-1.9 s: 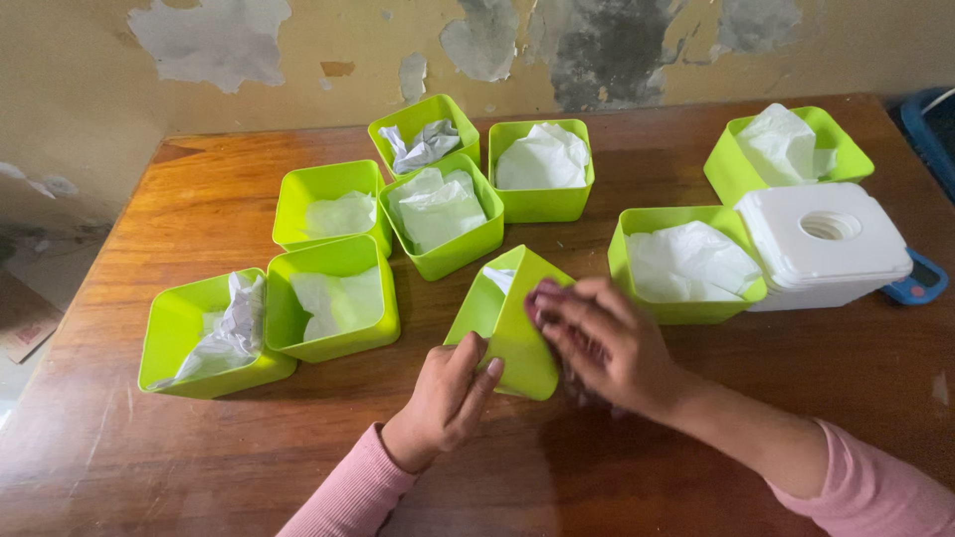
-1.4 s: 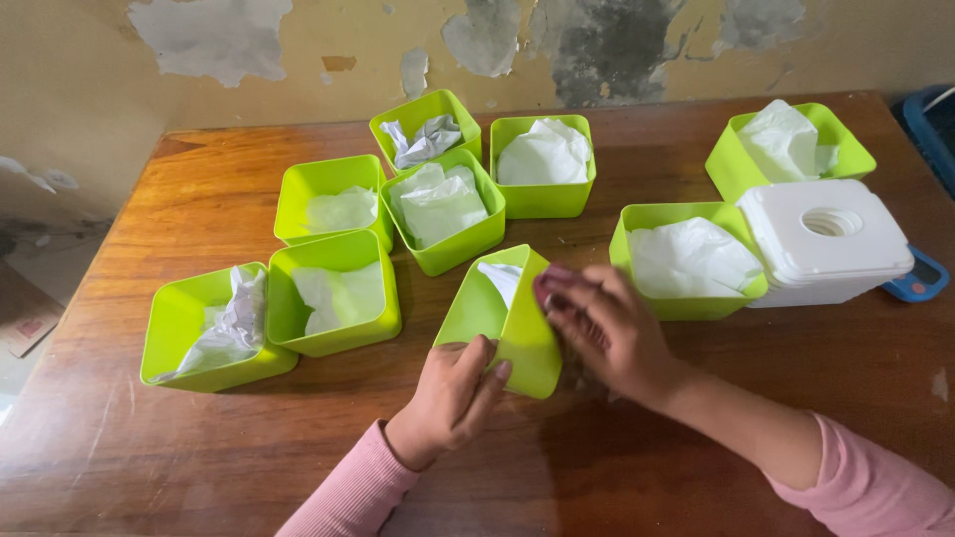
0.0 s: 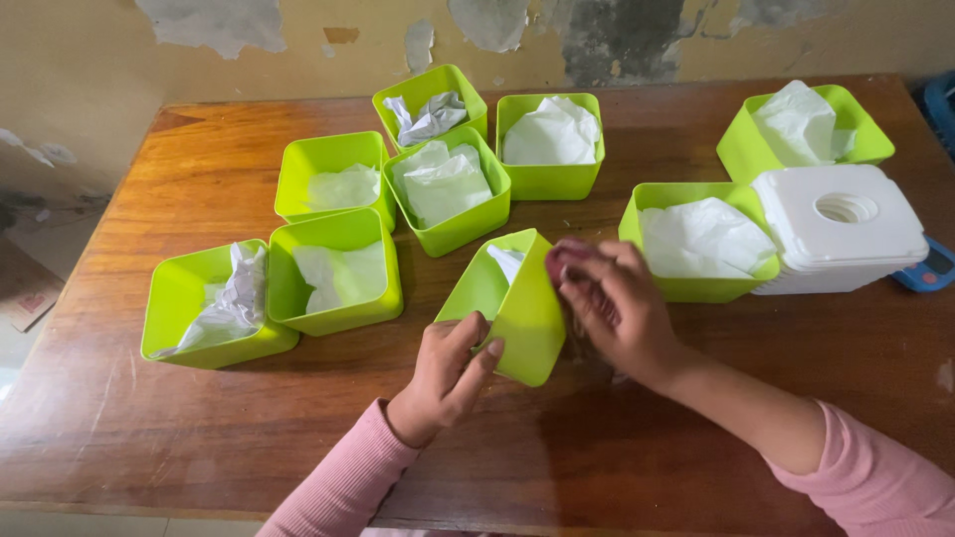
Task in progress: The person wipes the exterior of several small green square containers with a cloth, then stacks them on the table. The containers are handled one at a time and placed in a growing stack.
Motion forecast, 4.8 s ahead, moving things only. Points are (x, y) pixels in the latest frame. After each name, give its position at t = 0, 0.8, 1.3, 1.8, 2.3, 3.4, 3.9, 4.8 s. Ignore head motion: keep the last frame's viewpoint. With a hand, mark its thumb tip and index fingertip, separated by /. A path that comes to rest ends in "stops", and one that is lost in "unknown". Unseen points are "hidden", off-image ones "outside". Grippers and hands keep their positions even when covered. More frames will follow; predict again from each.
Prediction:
green square container with lined paper: (504, 306) (535, 332) (528, 335) (519, 324) (551, 367) (609, 353) (534, 266) (537, 299)
maroon cloth: (579, 286) (605, 329) (604, 326) (606, 329) (613, 309) (672, 292) (647, 319) (621, 296)
left hand: (495, 342)/(478, 352) (508, 357)/(508, 341) (510, 364)/(510, 352) (512, 386)/(505, 367) (510, 429)/(510, 401) (545, 423)/(521, 409) (515, 339)/(492, 340) (536, 360)/(524, 371)
right hand: (565, 298)/(566, 265) (586, 294)/(573, 265) (587, 297)/(576, 263) (594, 287)/(576, 261) (580, 310)/(562, 271) (632, 264)/(598, 240) (680, 270)/(660, 228) (598, 308)/(600, 272)

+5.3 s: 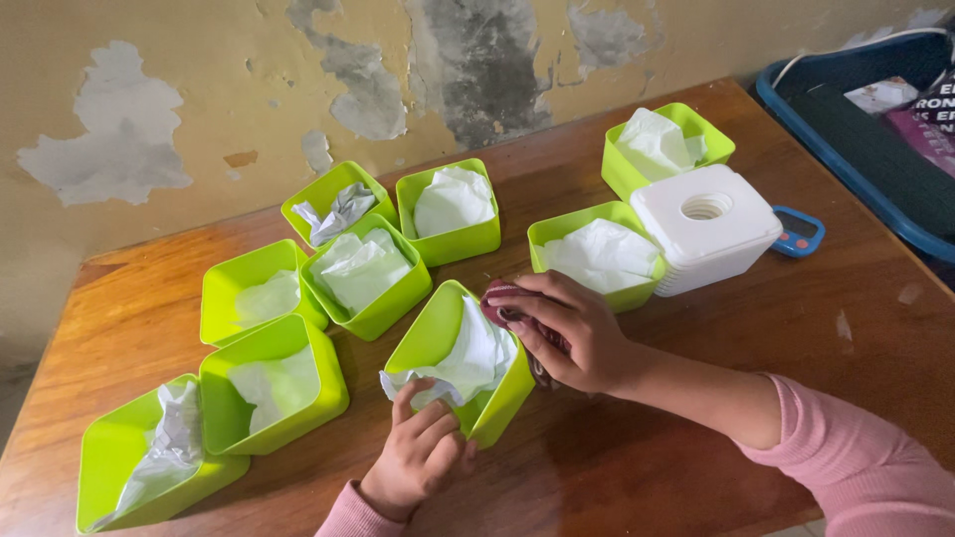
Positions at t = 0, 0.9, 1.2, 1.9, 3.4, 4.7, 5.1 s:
green square container with lined paper: (460, 361) (442, 396) (441, 398) (445, 393) (588, 206) (592, 221) (598, 224)
maroon cloth: (516, 321) (530, 384) (534, 405) (509, 371) (719, 292) (685, 325) (680, 330)
left hand: (470, 432)/(454, 443) (419, 449)/(405, 462) (405, 428)/(382, 393) (403, 419)/(418, 372) (609, 256)/(564, 221) (596, 280)/(546, 210) (567, 266)/(510, 192)
right hand: (516, 323)/(497, 300) (520, 403)/(498, 396) (528, 430)/(503, 426) (504, 385)/(487, 367) (694, 301)/(699, 215) (649, 326)/(654, 217) (647, 333)/(654, 218)

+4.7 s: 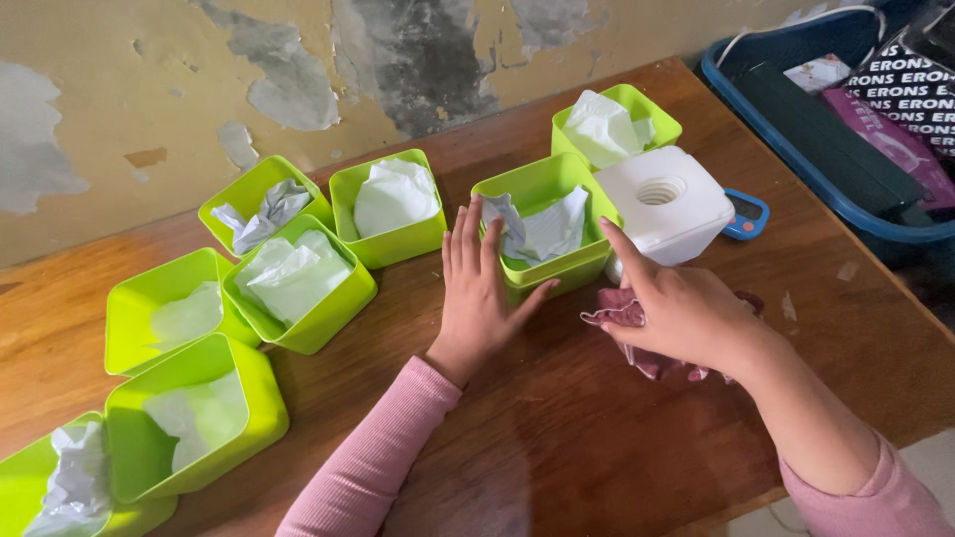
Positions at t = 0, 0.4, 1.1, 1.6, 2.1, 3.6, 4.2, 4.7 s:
green square container with white tissue: (388, 206) (388, 206) (403, 195) (411, 382) (404, 402) stops
maroon cloth: (642, 328) (636, 334) (592, 372) (561, 350) (459, 461) (462, 469) (455, 470) (466, 468)
left hand: (551, 284)/(494, 213) (518, 273)/(454, 195) (422, 230)/(414, 208) (387, 459)/(391, 442) (403, 500)/(390, 474) (424, 506)/(391, 487) stops
right hand: (606, 330)/(606, 217) (605, 337)/(606, 218) (575, 388)/(525, 302) (543, 349)/(538, 313) (466, 477)/(445, 463) (467, 471)/(448, 440) (449, 518)/(424, 497) (472, 482)/(452, 463)

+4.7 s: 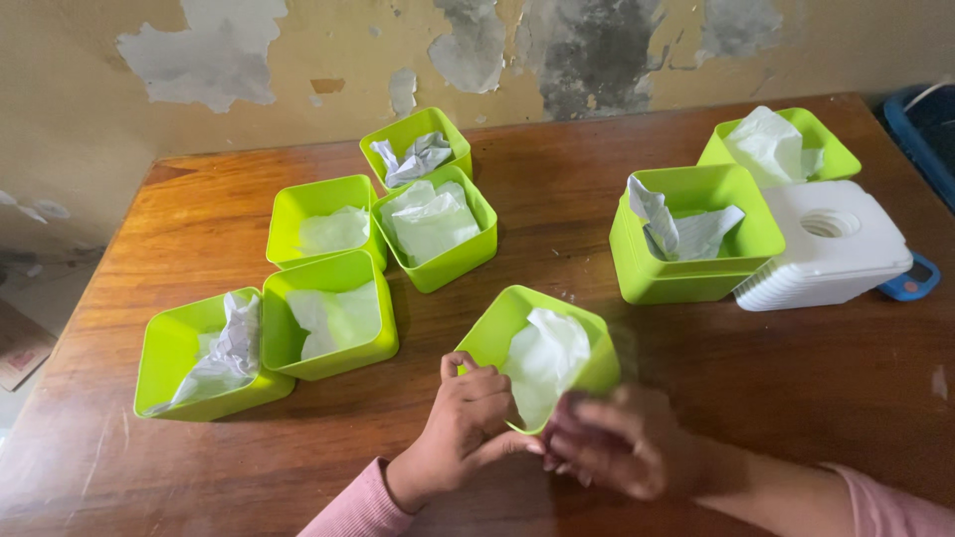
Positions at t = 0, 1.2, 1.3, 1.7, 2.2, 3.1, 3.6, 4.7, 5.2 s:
green square container with white tissue: (539, 357) (536, 351) (529, 350) (526, 350) (521, 351) (516, 350) (525, 354) (529, 351) (519, 351)
maroon cloth: (577, 433) (566, 435) (578, 410) (572, 412) (588, 366) (591, 349) (582, 386) (572, 426) (604, 349)
left hand: (540, 455)/(508, 429) (538, 445)/(510, 424) (533, 427)/(498, 417) (530, 426)/(505, 409) (530, 426)/(496, 414) (528, 428)/(495, 422) (530, 436)/(503, 421) (537, 443)/(501, 423) (529, 427)/(491, 415)
right hand: (576, 448)/(571, 423) (574, 453)/(553, 454) (576, 426)/(560, 414) (577, 426)/(561, 410) (583, 399)/(572, 368) (581, 377)/(571, 356) (576, 408)/(560, 385) (570, 446)/(550, 446) (598, 359)/(588, 325)

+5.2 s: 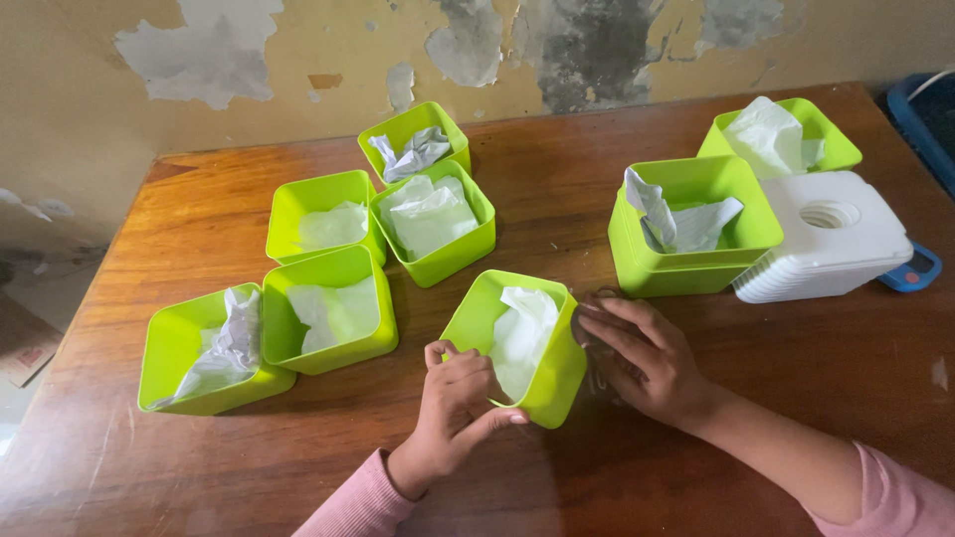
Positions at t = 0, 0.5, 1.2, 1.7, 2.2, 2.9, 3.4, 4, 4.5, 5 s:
maroon cloth: (600, 343) (589, 351) (598, 339) (567, 430) (587, 362) (570, 402) (556, 424) (587, 351) (600, 336) (607, 338)
left hand: (525, 421)/(487, 410) (527, 422)/(489, 408) (527, 418)/(493, 407) (532, 431)/(491, 421) (543, 448)/(505, 418) (524, 416)/(494, 394) (513, 405)/(489, 391) (513, 401)/(471, 395) (520, 411)/(485, 401) (530, 441)/(477, 413)
right hand: (594, 353)/(583, 320) (588, 378)/(573, 349) (593, 357)/(585, 316) (572, 435)/(550, 413) (591, 374)/(579, 343) (576, 413)/(559, 396) (578, 429)/(559, 414) (589, 366)/(577, 346) (600, 351)/(590, 317) (602, 345)/(593, 311)

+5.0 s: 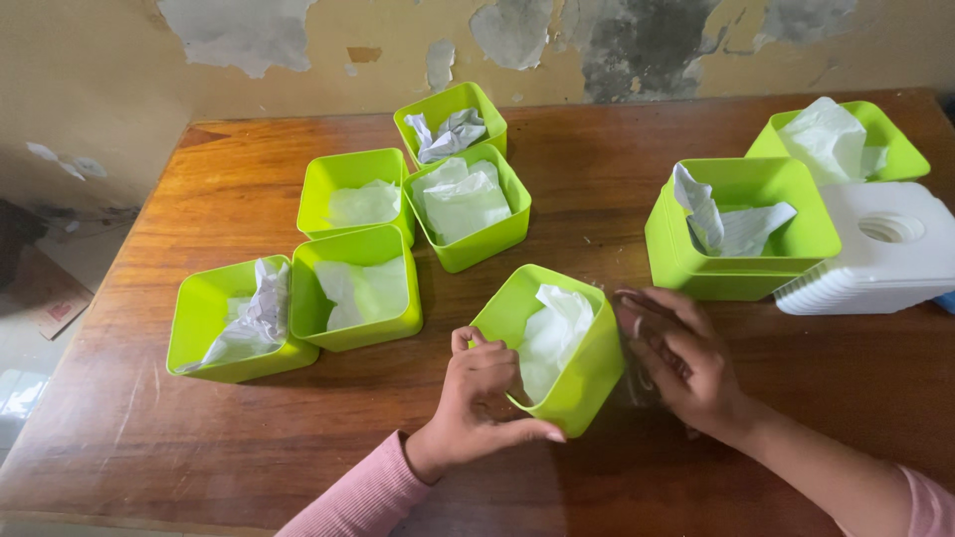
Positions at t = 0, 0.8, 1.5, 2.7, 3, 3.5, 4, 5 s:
green square container with white tissue: (549, 348) (560, 346) (557, 334) (557, 348) (566, 337) (567, 347) (562, 349) (575, 364)
maroon cloth: (639, 343) (660, 380) (646, 336) (636, 342) (589, 435) (610, 382) (629, 333) (655, 371)
left hand: (555, 442)/(501, 410) (539, 443)/(542, 419) (509, 400)/(527, 381) (540, 428)/(521, 397) (538, 421)/(529, 390) (545, 428)/(536, 395) (547, 434)/(525, 403) (544, 431)/(543, 403)
right hand: (633, 350)/(626, 314) (657, 374)/(632, 346) (627, 334)/(619, 303) (624, 341)/(614, 311) (596, 465)/(576, 420) (610, 409)/(603, 371) (626, 350)/(619, 315) (637, 309)/(602, 309)

